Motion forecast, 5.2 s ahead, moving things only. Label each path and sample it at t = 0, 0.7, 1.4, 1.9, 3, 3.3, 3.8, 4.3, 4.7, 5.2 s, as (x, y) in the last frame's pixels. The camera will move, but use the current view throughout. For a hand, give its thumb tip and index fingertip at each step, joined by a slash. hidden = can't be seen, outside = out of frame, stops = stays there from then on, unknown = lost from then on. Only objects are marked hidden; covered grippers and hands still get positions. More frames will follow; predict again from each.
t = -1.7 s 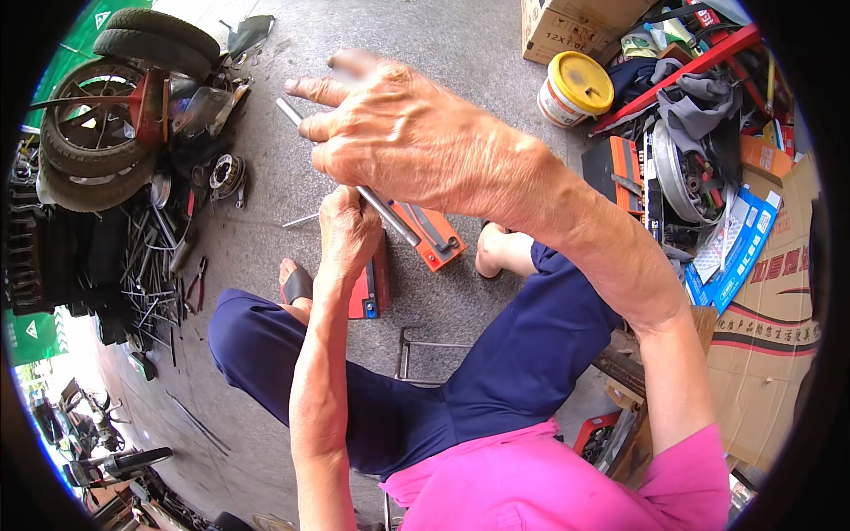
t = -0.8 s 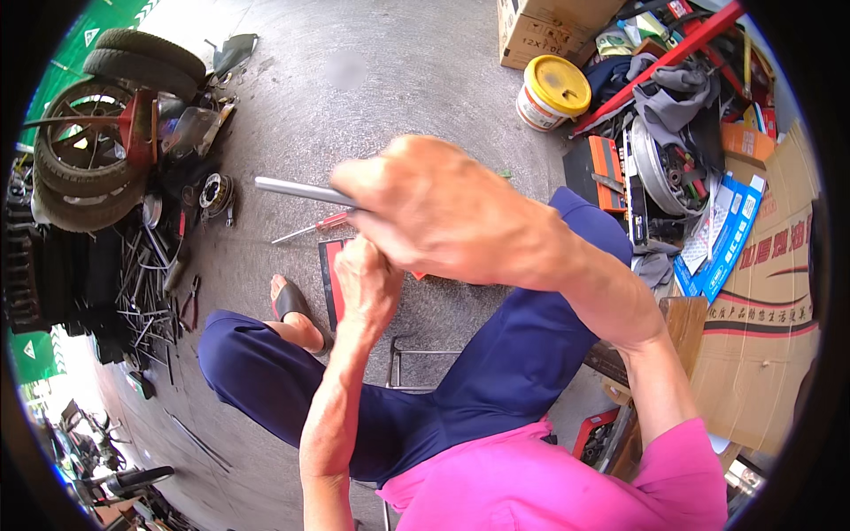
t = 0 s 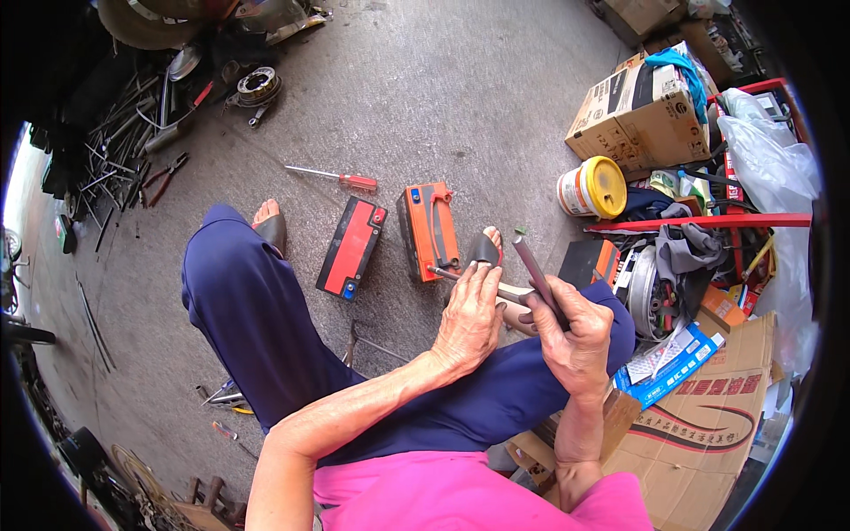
metal T-handle socket wrench: (526, 295) (496, 288) (490, 298) (509, 312) (504, 300) (500, 272) (518, 246) (522, 254) (520, 252) (525, 266)
left hand: (497, 307)/(496, 266) (475, 293)/(477, 276) (472, 293)/(483, 277) (486, 307)/(497, 286) (485, 300)/(494, 280) (436, 276)/(437, 235) (377, 238)/(374, 201) (352, 215)/(330, 194) (333, 226)/(319, 199) (442, 287)/(431, 248)
right hand: (534, 299)/(538, 278) (512, 302)/(525, 281) (562, 211)/(575, 219) (535, 326)/(538, 300) (531, 330)/(523, 297) (514, 297)/(517, 264) (490, 254)/(503, 240) (507, 250)/(507, 239) (501, 244)/(505, 235) (499, 247)/(520, 242)

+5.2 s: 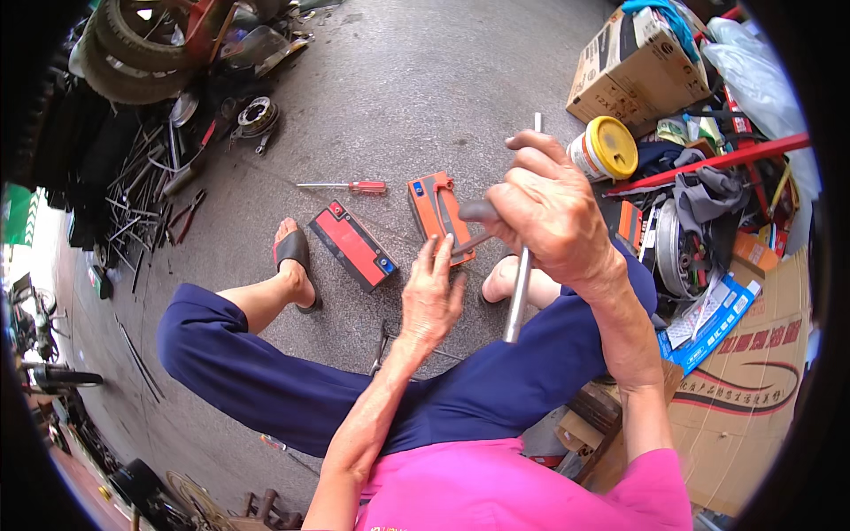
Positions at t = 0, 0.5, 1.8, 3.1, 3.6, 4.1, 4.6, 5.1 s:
metal T-handle socket wrench: (505, 231) (456, 265) (360, 248) (294, 166) (284, 163) (278, 165) (256, 172) (280, 151)
left hand: (452, 273)/(434, 236) (429, 269)/(410, 246) (398, 259)/(387, 246) (330, 214)/(324, 203) (336, 223)/(329, 212) (326, 218)/(316, 208) (320, 200)/(322, 201) (340, 194)/(343, 201)
right hand: (474, 218)/(494, 208) (442, 274)/(453, 260) (379, 264)/(359, 224) (329, 194)/(337, 189) (306, 183)/(317, 188) (308, 190)/(314, 186) (290, 162)/(295, 164) (304, 157)/(306, 158)

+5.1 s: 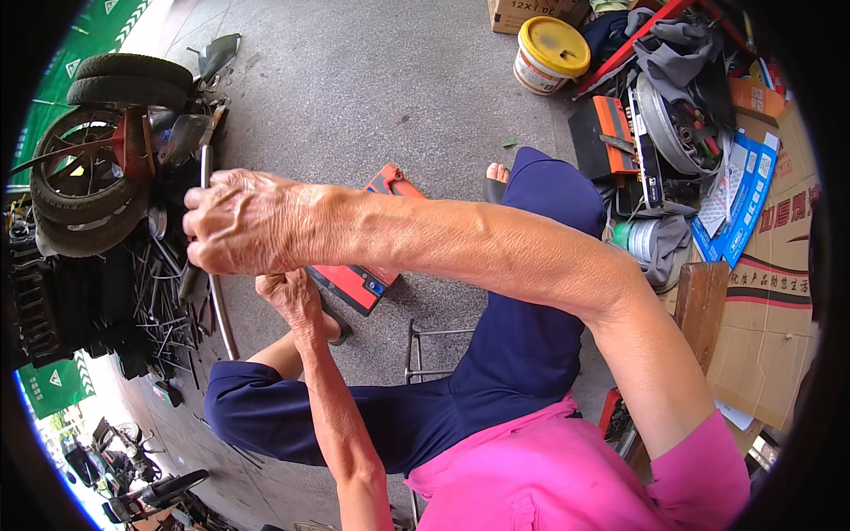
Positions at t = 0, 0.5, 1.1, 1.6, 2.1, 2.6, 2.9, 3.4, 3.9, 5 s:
metal T-handle socket wrench: (212, 252) (281, 178) (292, 183) (290, 184) (317, 185) (326, 176) (324, 168) (327, 218) (335, 239) (368, 238)
left hand: (291, 247)/(299, 251) (345, 186)/(349, 196) (346, 192)/(351, 199) (348, 192)/(353, 199) (356, 195)/(356, 199) (355, 178)/(353, 176) (359, 181)/(357, 175) (398, 241)/(392, 232) (410, 259)/(391, 246) (361, 259)/(345, 232)
right hand: (220, 258)/(225, 256) (301, 178)/(298, 170) (308, 181)/(306, 176) (308, 180)/(307, 175) (324, 181)/(315, 166) (333, 172)/(306, 144) (318, 171)/(305, 157) (361, 220)/(347, 198) (371, 237)/(361, 217) (397, 254)/(398, 233)

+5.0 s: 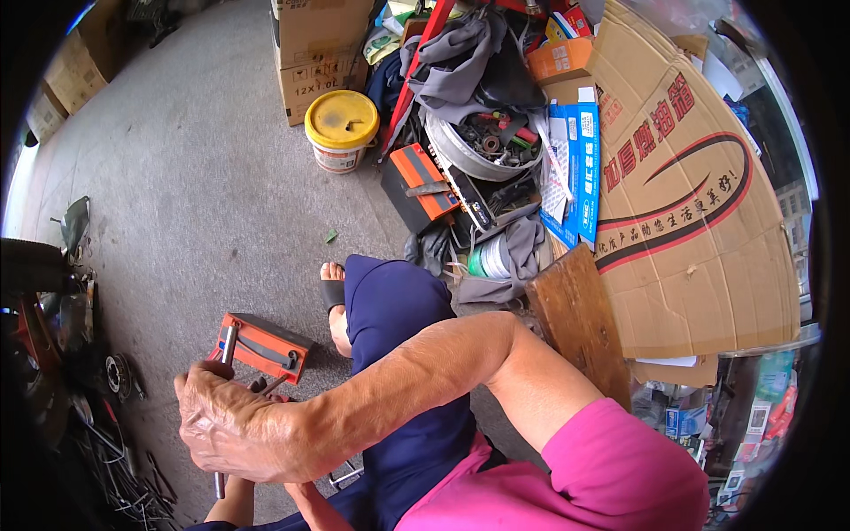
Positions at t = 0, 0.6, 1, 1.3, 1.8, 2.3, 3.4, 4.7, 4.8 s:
metal T-handle socket wrench: (226, 398) (256, 409) (254, 400) (248, 424) (185, 472) (113, 438) hidden (118, 438) (118, 440)
left hand: (233, 413)/(218, 388) (213, 430)/(204, 400) (241, 429)/(228, 405) (250, 440)/(235, 418) (214, 457)/(207, 446) (141, 440)/(132, 431) (148, 496)/(145, 492) (228, 413)/(223, 409) (227, 412)/(221, 407)
right hand: (241, 415)/(235, 397) (256, 430)/(255, 421) (263, 433)/(256, 417) (252, 448)/(249, 438) (215, 495)/(211, 474) (238, 435)/(236, 422) (355, 178)/(358, 156) (351, 139)/(349, 135) (343, 135)/(344, 126)

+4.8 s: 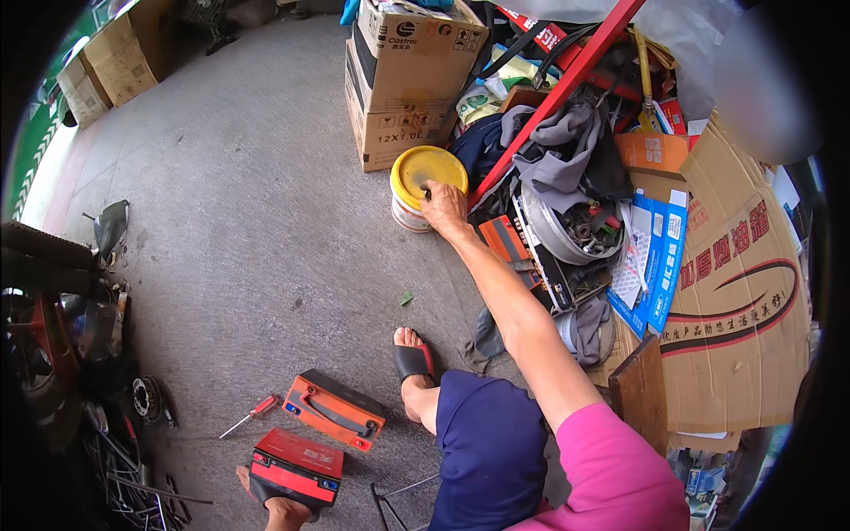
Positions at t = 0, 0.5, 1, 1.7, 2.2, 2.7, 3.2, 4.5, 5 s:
metal T-handle socket wrench: (161, 496) (162, 507) (170, 524) (115, 518) (195, 503) (195, 503) (195, 499) outside (188, 524)
short orange battery cable: hidden hidden hidden hidden hidden hidden hidden (351, 404) (308, 437)
small brass pin: hidden (340, 293) (303, 464) (262, 476) (258, 514) (267, 512) (449, 203) hidden hidden
small black socket: (426, 194) (333, 267) (293, 439) (267, 451) (262, 505) (265, 509) (229, 499) (205, 529) (215, 522)
left hand: (290, 477)/(281, 471) (268, 486)/(258, 477) outside outside (236, 515)/(240, 500) (238, 500)/(253, 498) (211, 494)/(227, 497) (191, 529)/(205, 528) (201, 524)/(214, 521)
right hand: (424, 198)/(425, 188) (346, 284)/(330, 277) (313, 454)/(288, 436) (276, 475)/(261, 444) (269, 521)/(257, 503) (269, 494)/(286, 495) (445, 201)/(444, 201) (342, 382)/(351, 375) (335, 423)/(341, 425)

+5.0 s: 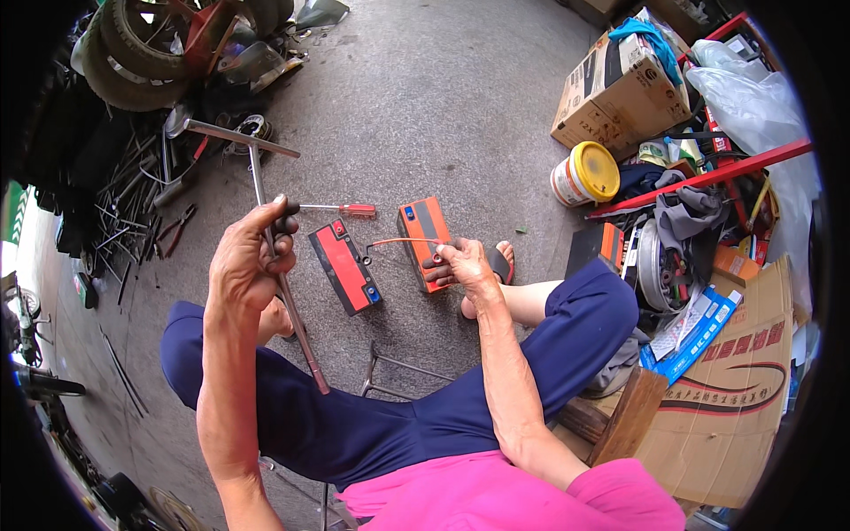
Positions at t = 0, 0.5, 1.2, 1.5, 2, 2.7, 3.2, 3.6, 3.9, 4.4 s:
metal T-handle socket wrench: (259, 189) (266, 190) (263, 198) (269, 199) (272, 200) (435, 222) (470, 188) (483, 235) (456, 254) (463, 235)
short orange battery cable: (402, 240) (391, 241) (399, 262) (399, 263) (399, 264) (416, 264) (416, 264) (417, 260) (391, 261) (401, 250)
small black socket: (291, 208) (289, 207) (281, 211) (285, 212) (288, 213) (329, 227) (351, 235) hidden hidden hidden
left hand: (276, 197)/(288, 208) (275, 197)/(285, 208) (268, 201)/(277, 213) (273, 201)/(280, 214) (276, 202)/(285, 214) (414, 250)/(419, 237) (366, 241)/(357, 233) (366, 276)/(350, 266) (357, 272)/(343, 253) (368, 260)/(323, 223)
right hand: (440, 244)/(438, 252) (432, 244)/(425, 247) (430, 264)/(430, 265) (433, 269)/(434, 264) (434, 266)/(442, 261) (436, 202)/(452, 189) (511, 172)/(505, 184) (489, 218)/(493, 223) (456, 255)/(466, 252) (466, 241)/(474, 237)

